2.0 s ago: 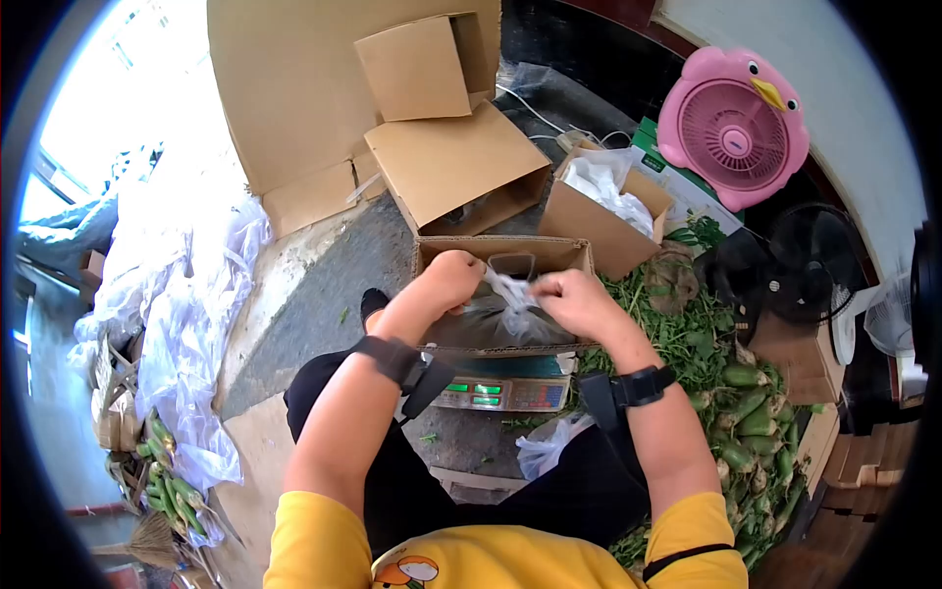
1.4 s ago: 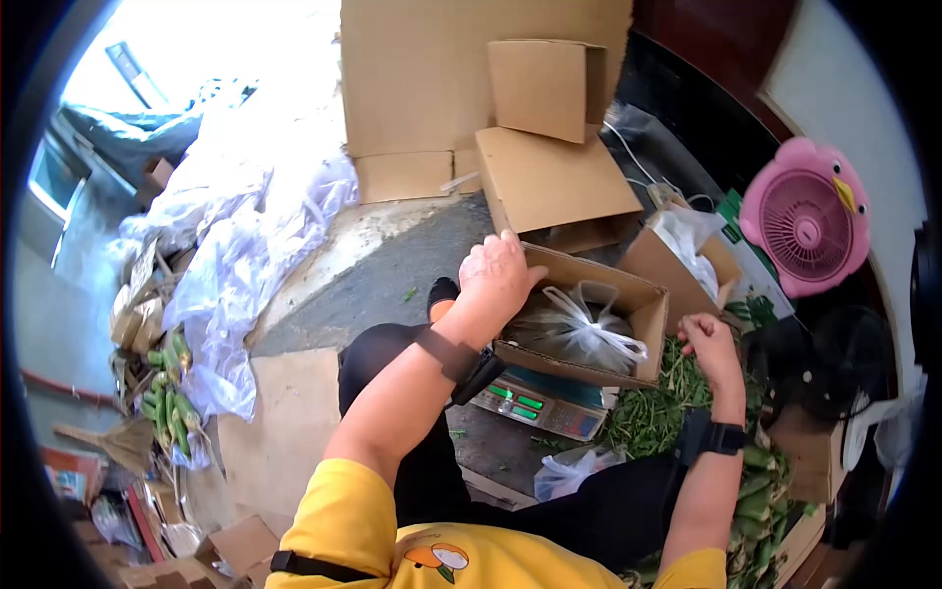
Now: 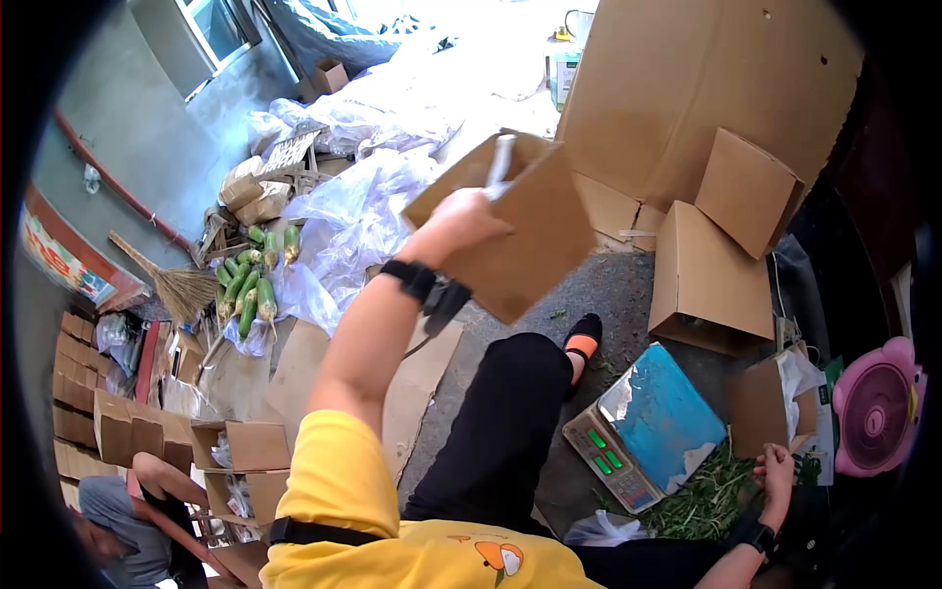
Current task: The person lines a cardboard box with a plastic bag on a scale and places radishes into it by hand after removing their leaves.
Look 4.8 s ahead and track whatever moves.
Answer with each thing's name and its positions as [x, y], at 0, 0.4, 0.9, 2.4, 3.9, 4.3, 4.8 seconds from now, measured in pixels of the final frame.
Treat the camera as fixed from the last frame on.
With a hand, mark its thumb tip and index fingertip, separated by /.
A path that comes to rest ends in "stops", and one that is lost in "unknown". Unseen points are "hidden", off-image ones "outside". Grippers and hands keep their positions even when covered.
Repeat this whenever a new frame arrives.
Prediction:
packed cardboard box: [505, 228] [334, 368] hidden hidden hidden hidden hidden
small open cardboard box: [749, 191] [749, 191] [749, 191] [758, 202] [725, 412] [731, 410] [733, 413]
translucent plastic liner bag: [795, 387] [795, 387] [795, 387] [795, 387] [795, 387] [785, 390] [840, 391]
left hand: [509, 228]/[478, 219] [315, 356]/[305, 350] unknown

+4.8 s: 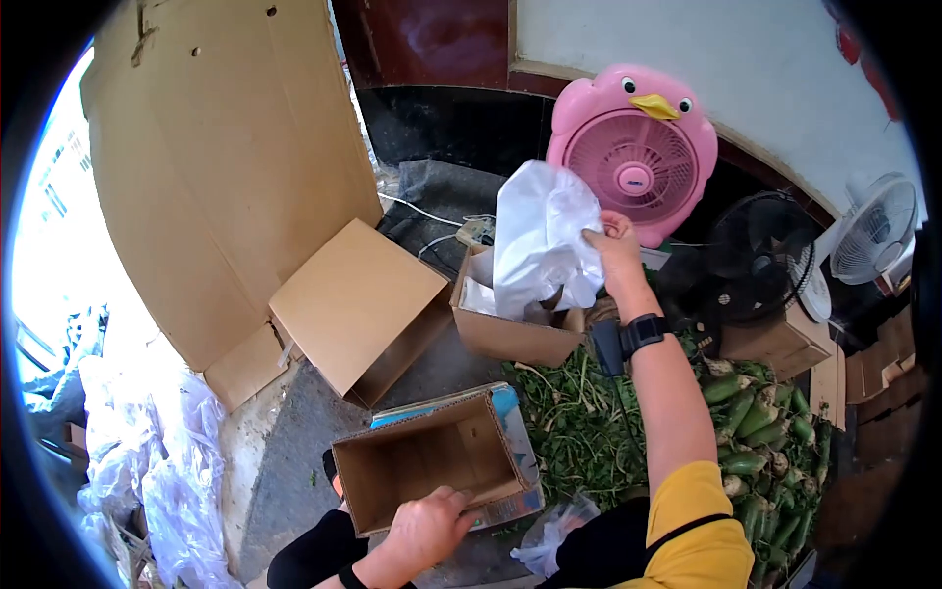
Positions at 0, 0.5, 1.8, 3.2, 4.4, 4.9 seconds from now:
small open cardboard box: [430, 461] [436, 494] [423, 505] stops
translucent plastic liner bag: [545, 240] [644, 317] [546, 496] [357, 436] [301, 508] [364, 575]
crumpled white plastic bag: hidden hidden [611, 457] [543, 438] [543, 290] [543, 290]
left hand: [477, 515]/[467, 500] [492, 509]/[494, 489] [476, 471]/[489, 458] [211, 405]/[222, 396] [184, 469]/[204, 442] [238, 542]/[202, 519]
right hand: [582, 229]/[587, 215] [688, 278]/[677, 277] [622, 444]/[615, 437] [550, 394]/[535, 386] [459, 509]/[474, 509] [478, 555]/[471, 550]

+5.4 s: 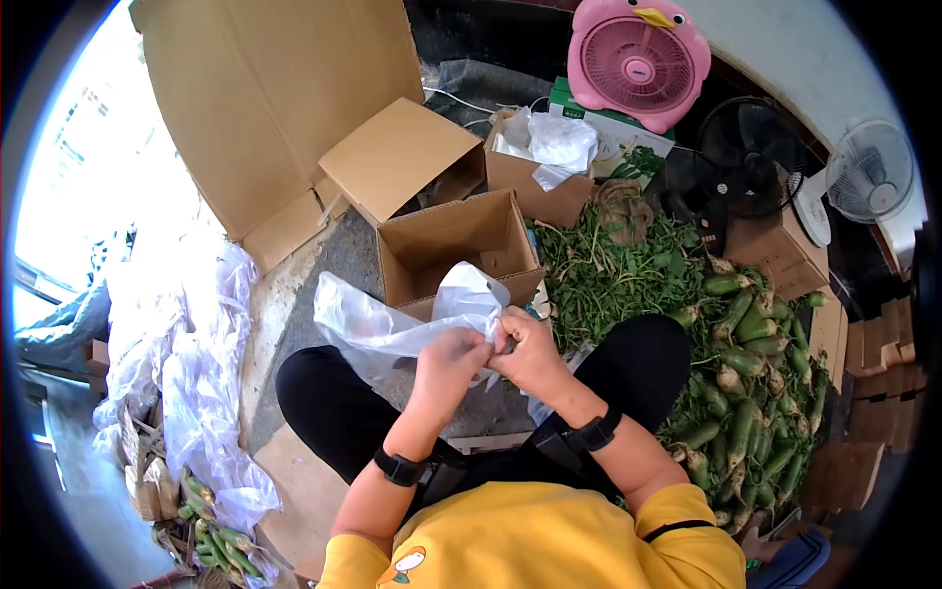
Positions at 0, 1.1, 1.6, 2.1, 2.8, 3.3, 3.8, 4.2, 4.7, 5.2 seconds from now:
translucent plastic liner bag: [412, 320] [480, 267] [491, 295] [417, 272] [446, 241] [447, 245] [455, 260] [451, 253] [463, 272] [465, 261]
left hand: [482, 343]/[481, 340] [321, 285]/[321, 276] [458, 249]/[444, 216] [328, 179]/[344, 174] [346, 209]/[351, 205] [374, 207]/[378, 211] [371, 252]/[374, 247] [389, 312]/[378, 263] [400, 336]/[393, 333] [370, 310]/[374, 306]
right hand: [485, 347]/[507, 345] [629, 202]/[613, 204] [527, 210]/[530, 217] [501, 309]/[517, 311] [531, 175]/[526, 168] [528, 183]/[529, 182] [539, 200]/[545, 207] [560, 248]/[534, 223] [570, 291]/[567, 290] [558, 264]/[552, 261]

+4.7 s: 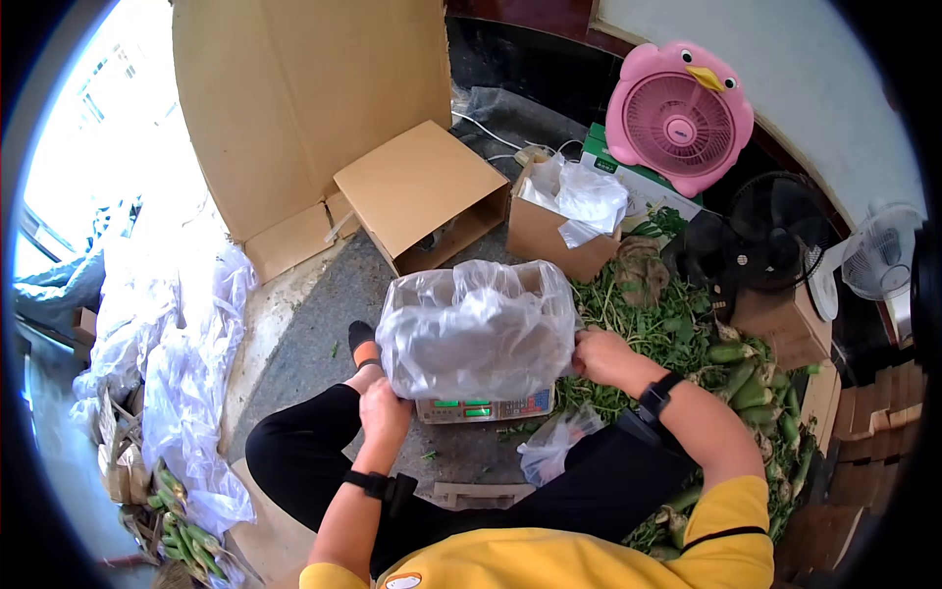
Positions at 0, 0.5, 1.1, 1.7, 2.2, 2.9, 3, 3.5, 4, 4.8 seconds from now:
small open cardboard box: [477, 333] [477, 333] [477, 333] [477, 333] [477, 333] [476, 310] [474, 311] [474, 315] stops
translucent plastic liner bag: [477, 330] [477, 312] [481, 318] [478, 313] [485, 309] [473, 317] [472, 318] [474, 324] [484, 314] [488, 307]
left hand: [402, 386]/[395, 381] [373, 351]/[377, 347] [464, 333]/[469, 309] [456, 364]/[448, 332] [494, 336]/[510, 309] [506, 361]/[529, 334] [509, 358]/[529, 331] [460, 348]/[456, 345] [492, 319]/[496, 303] [498, 265]/[493, 270]
right hand: [583, 362]/[580, 360] [573, 327]/[566, 323] [526, 319]/[528, 305] [540, 321]/[545, 322] [542, 329]/[547, 328] [548, 298]/[551, 253] [545, 301]/[549, 250] [547, 307]/[547, 250] stops

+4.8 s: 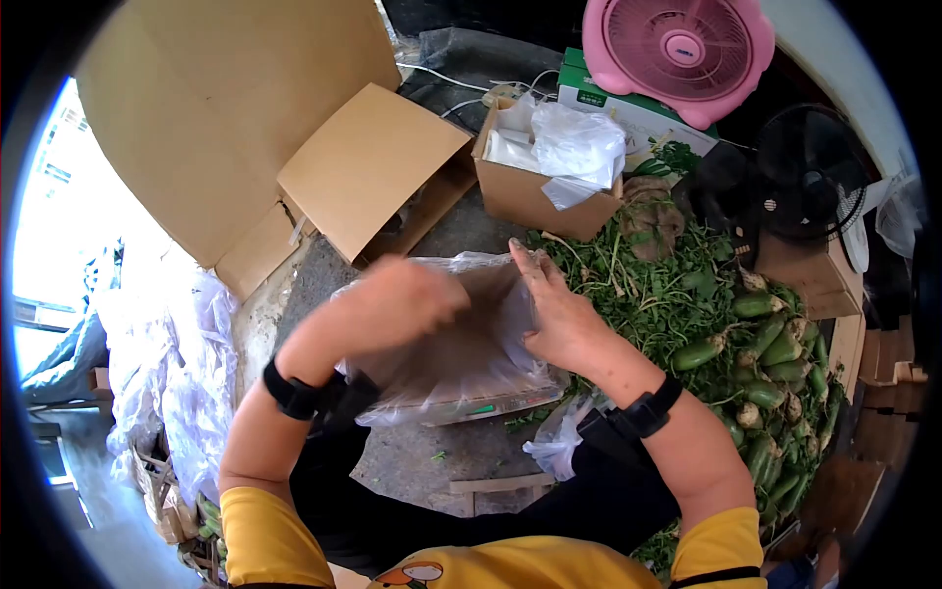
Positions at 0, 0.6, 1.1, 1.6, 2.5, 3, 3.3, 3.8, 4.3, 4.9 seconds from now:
small open cardboard box: [449, 339] [438, 329] [476, 337] [469, 348] [432, 306] [442, 319] [439, 320] [444, 321] [446, 323] [458, 330]
translucent plastic liner bag: [449, 339] [449, 328] [495, 344] [490, 352] [446, 310] [452, 318] [447, 316] [450, 318] [450, 319] [461, 327]
plump green radish with long root: hidden [708, 500] [708, 500] [708, 500] [708, 500] [708, 500] [708, 500] [717, 503] [725, 502] [678, 444]
left hand: [448, 288]/[448, 288] [514, 348]/[523, 333] [463, 441]/[470, 398] [472, 441]/[470, 392] [430, 386]/[423, 374] [434, 391]/[426, 376] [428, 389]/[422, 373] [429, 388]/[423, 370] [424, 389]/[415, 367] [433, 399]/[428, 381]
right hand: [532, 326]/[521, 239] [517, 310]/[531, 237] [502, 257]/[515, 235] [728, 393]/[734, 375] [648, 513]/[664, 515] [682, 500]/[681, 502] [635, 504]/[637, 502] [702, 487]/[707, 478] [745, 493]/[741, 492] [722, 473]/[720, 472]

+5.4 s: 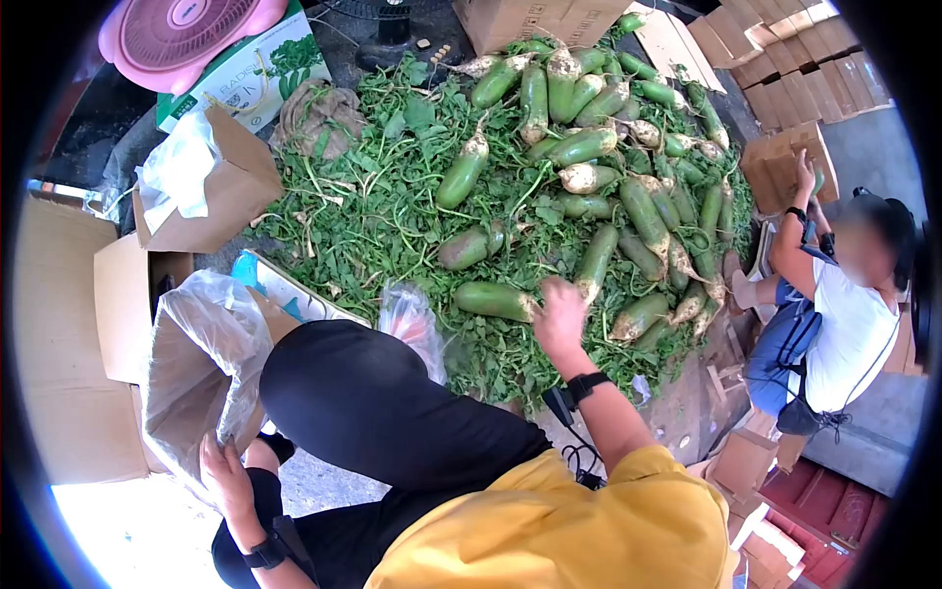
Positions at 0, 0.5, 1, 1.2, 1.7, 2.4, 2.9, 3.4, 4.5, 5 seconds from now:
plump green radish with long root: [497, 302] [478, 304] [536, 228] [491, 203] [338, 162] [375, 196] [310, 197] [304, 239] [197, 175] [110, 375]
left hand: [223, 440]/[212, 430] [225, 442]/[216, 430] [228, 445]/[215, 430] [227, 445]/[216, 431] [227, 446]/[218, 434] [227, 446]/[215, 428] [226, 292]/[214, 234] [291, 244]/[286, 220] [151, 431]/[134, 397] [98, 413]/[106, 394]
right hand: [545, 303]/[551, 280] [481, 315]/[470, 282] [552, 205]/[573, 189] [512, 179]/[533, 167] [345, 187]/[351, 128] [372, 188]/[394, 161] [323, 226]/[302, 146] [323, 250]/[283, 150] [201, 91]/[239, 55] [106, 299]/[119, 262]

